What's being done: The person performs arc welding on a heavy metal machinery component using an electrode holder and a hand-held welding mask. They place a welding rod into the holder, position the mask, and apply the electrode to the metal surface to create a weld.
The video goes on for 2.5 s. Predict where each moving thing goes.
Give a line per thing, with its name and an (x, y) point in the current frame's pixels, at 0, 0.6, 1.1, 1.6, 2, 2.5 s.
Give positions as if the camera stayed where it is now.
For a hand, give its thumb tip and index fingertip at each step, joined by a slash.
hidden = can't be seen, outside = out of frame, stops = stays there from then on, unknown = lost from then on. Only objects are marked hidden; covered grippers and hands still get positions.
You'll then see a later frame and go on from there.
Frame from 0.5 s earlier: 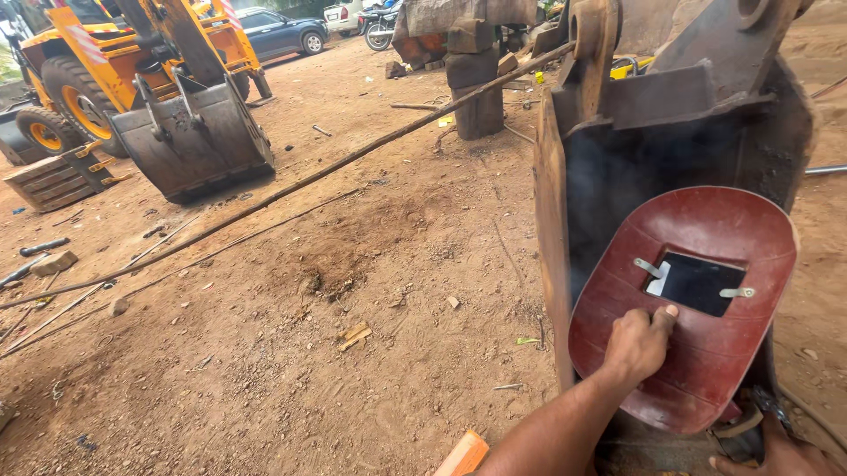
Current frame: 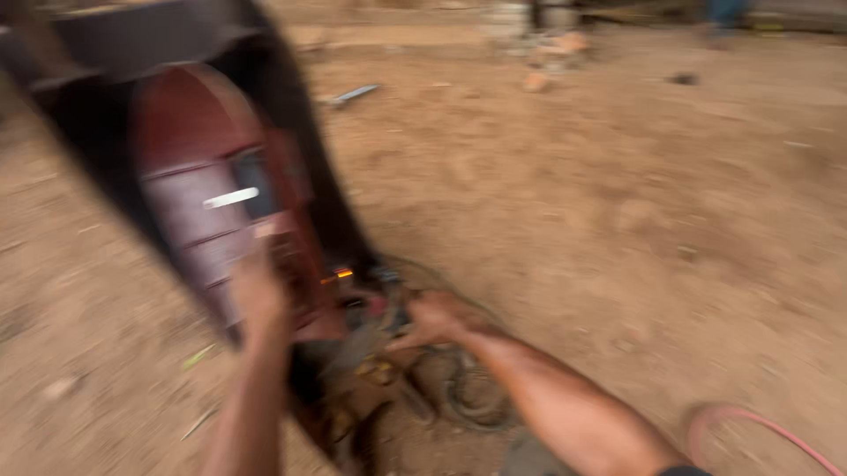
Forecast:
red hand-held welding mask: (232, 205) (299, 194) (307, 200) (287, 202) (273, 211) (297, 208)
electrode holder with welding rod: (390, 312) (422, 289) (423, 295) (413, 295) (415, 292) (419, 289)
left hand: (262, 248)/(279, 254) (308, 197)/(322, 230) (327, 193)/(338, 232) (281, 200)/(302, 218) (269, 206)/(291, 221) (293, 202)/(309, 224)
right hand: (392, 352)/(414, 312) (427, 325)/(434, 269) (433, 322)/(434, 274) (426, 325)/(431, 280) (426, 322)/(433, 276) (429, 317)/(440, 277)

